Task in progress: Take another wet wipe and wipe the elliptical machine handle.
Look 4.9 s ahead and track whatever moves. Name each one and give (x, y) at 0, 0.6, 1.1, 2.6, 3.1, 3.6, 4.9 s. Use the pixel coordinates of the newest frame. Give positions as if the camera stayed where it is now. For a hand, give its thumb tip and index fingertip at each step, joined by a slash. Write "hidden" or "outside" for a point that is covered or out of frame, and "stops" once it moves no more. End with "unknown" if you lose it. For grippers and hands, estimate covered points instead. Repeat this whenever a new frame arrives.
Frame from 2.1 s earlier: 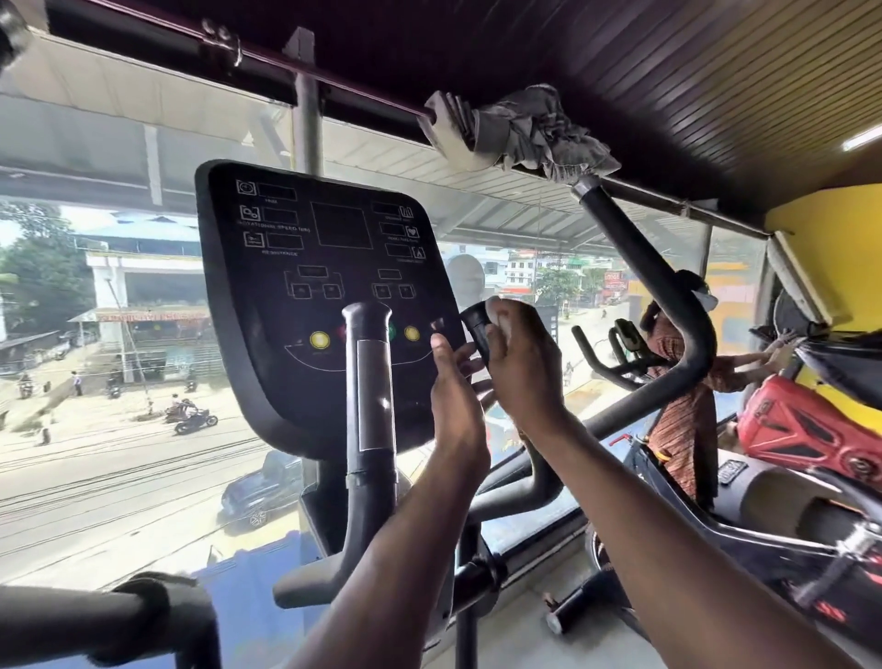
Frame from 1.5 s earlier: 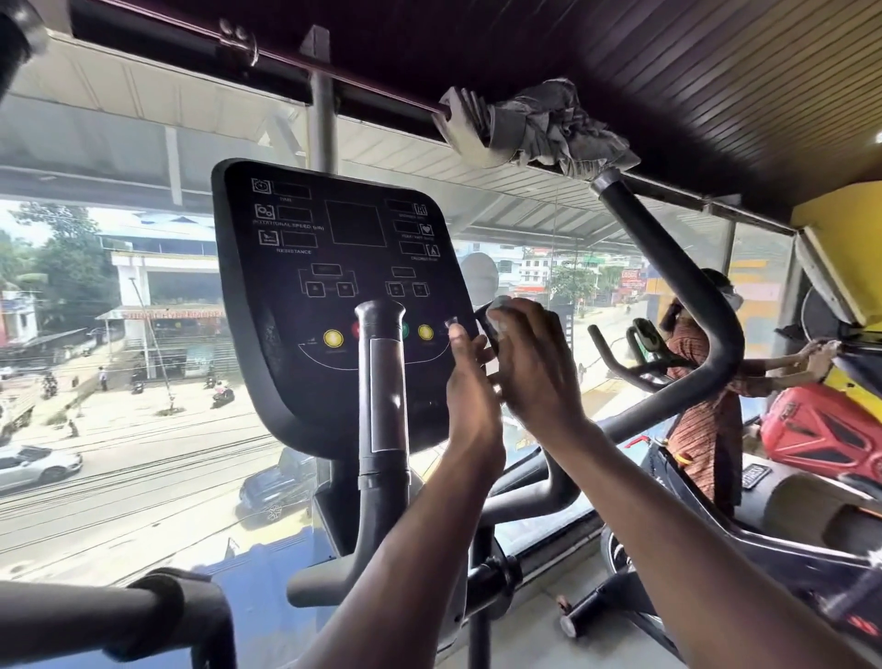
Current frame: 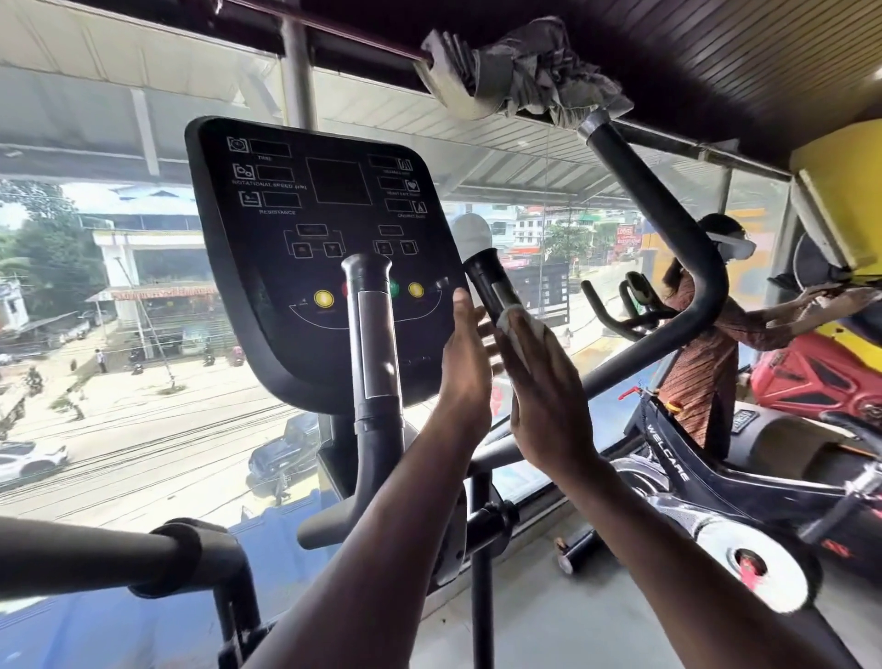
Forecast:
white wet wipe: (513, 319) (538, 352) (567, 401) (543, 425) (542, 419) (539, 423) (515, 431)
left hand: (464, 292)/(510, 309) (465, 310)/(506, 326) (484, 362)/(542, 387) (514, 400)/(522, 398) (534, 416)/(554, 431) (533, 426)/(556, 438) (508, 438)/(527, 439)
right hand: (531, 389)/(511, 335) (534, 398)/(517, 361) (546, 450)/(557, 406) (553, 406)/(562, 373) (521, 350)/(514, 370) (534, 350)/(530, 379) (540, 351)/(539, 380)

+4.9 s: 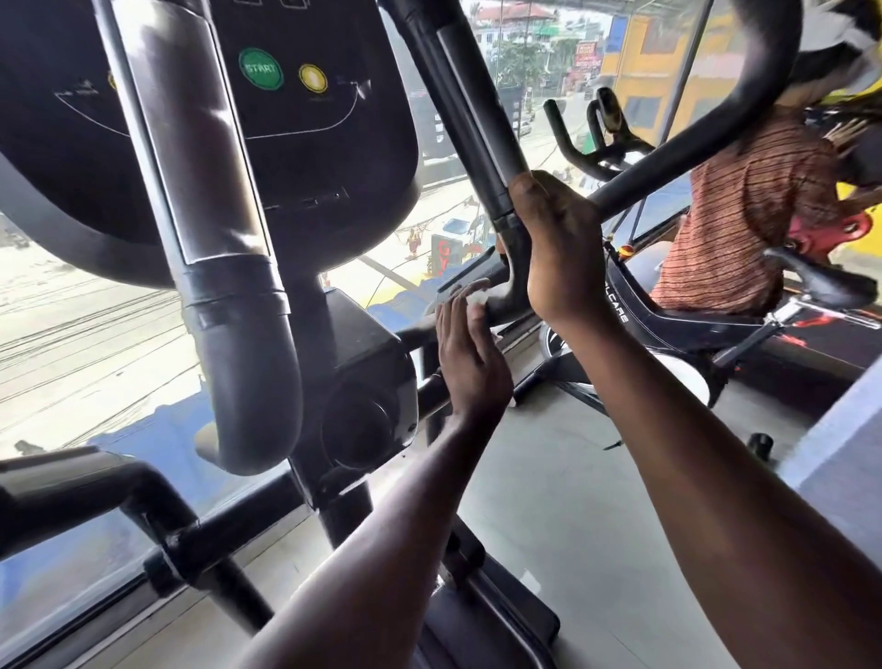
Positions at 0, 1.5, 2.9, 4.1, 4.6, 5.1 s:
white wet wipe: (473, 292) (511, 198) outside outside (514, 131) (564, 234)
left hand: (465, 302)/(489, 301) (434, 182)/(486, 166) outside/(418, 58) outside/(379, 50) (486, 95)/(499, 111) (542, 186)/(546, 208)
right hand: (518, 169)/(513, 218) (516, 239)/(495, 234) (419, 39)/outside (436, 73)/(432, 8) (530, 165)/(501, 168) (566, 276)/(542, 244)

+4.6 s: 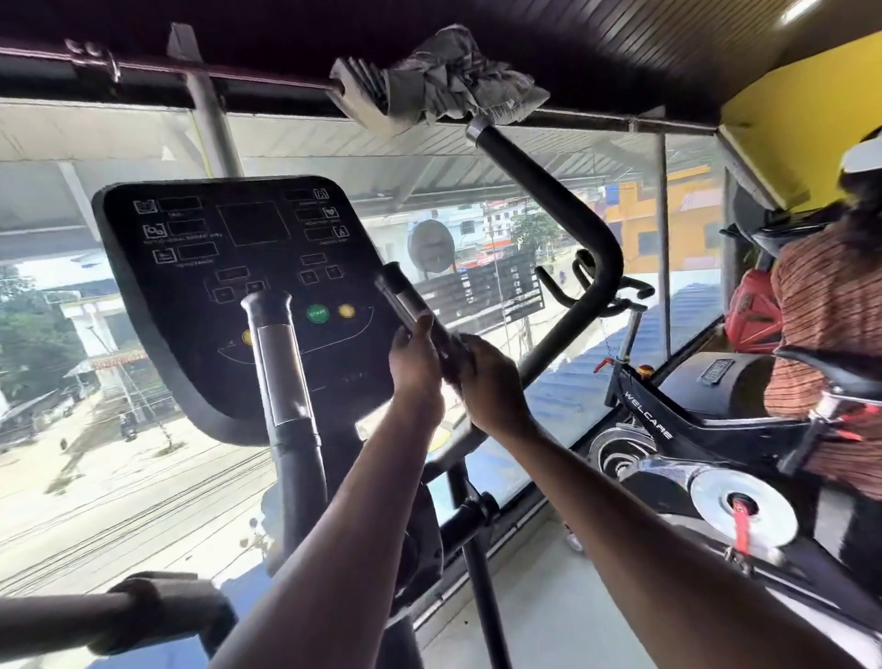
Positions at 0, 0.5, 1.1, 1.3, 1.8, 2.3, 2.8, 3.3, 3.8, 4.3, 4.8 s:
white wet wipe: (448, 331) (496, 381) (504, 413) (491, 437) (467, 462) (490, 446) (485, 363) (478, 377) (373, 275) (361, 278) hidden
left hand: (428, 318)/(436, 324) (472, 356)/(475, 369) (488, 395)/(509, 416) (491, 401)/(495, 413) (491, 415)/(482, 447) (488, 419)/(486, 429) (441, 358)/(498, 372) (402, 357)/(448, 363) (368, 307)/(405, 308) (337, 276)/(384, 283) (334, 287)/(385, 287)
right hand: (461, 347)/(450, 348) (499, 407)/(487, 388) (499, 442)/(490, 421) (483, 455)/(471, 442) (451, 464)/(443, 444) (478, 444)/(466, 447) (480, 419)/(482, 372) (494, 394)/(479, 369) (401, 331)/(377, 280) (388, 303)/(371, 286) (369, 288)/(387, 279)

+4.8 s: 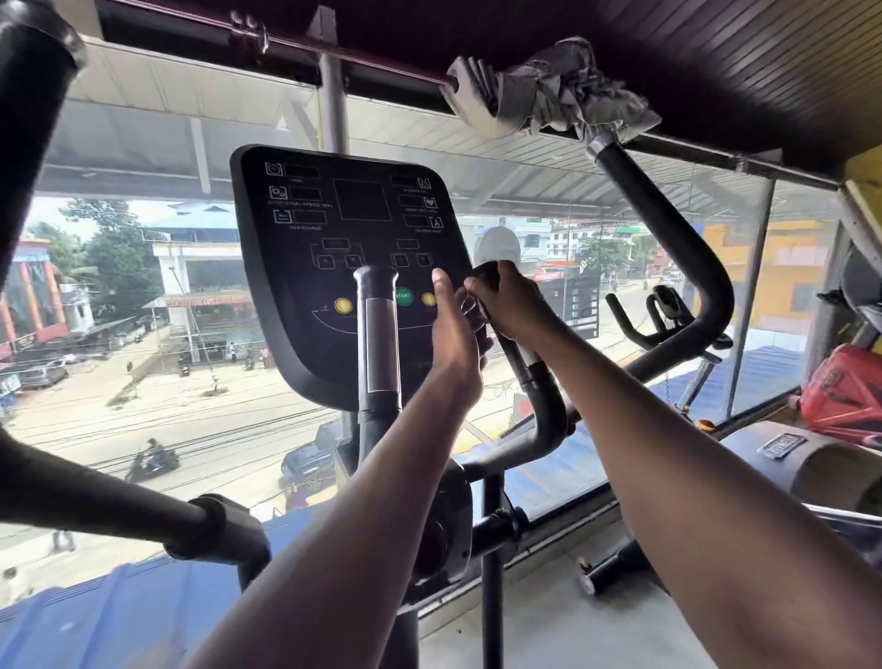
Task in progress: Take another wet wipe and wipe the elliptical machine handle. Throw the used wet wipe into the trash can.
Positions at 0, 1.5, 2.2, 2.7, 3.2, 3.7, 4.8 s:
white wet wipe: hidden (548, 455) (622, 591) hidden hidden hidden hidden
left hand: (439, 273)/(482, 283) (563, 436)/(563, 441) (618, 593)/(619, 592) unknown
right hand: (464, 281)/(480, 275) (522, 464)/(516, 455) (620, 581)/(611, 596) unknown

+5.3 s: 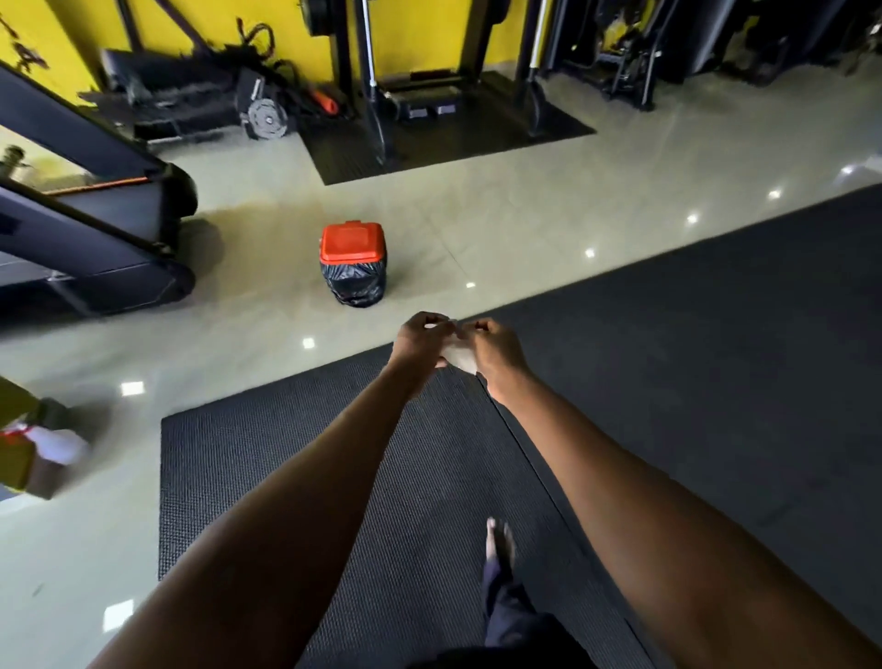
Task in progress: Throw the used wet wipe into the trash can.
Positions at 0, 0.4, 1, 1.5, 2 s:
white wet wipe: (459, 349) (414, 203) (325, 148) (326, 157) (335, 185)
left hand: (450, 319)/(451, 315) (396, 195)/(398, 186) (311, 153)/(310, 142) (316, 163)/(316, 156) (330, 186)/(329, 183)
right hand: (457, 320)/(457, 321) (414, 193)/(414, 187) (324, 145)/(325, 138) (328, 155)/(329, 152) (340, 186)/(337, 184)

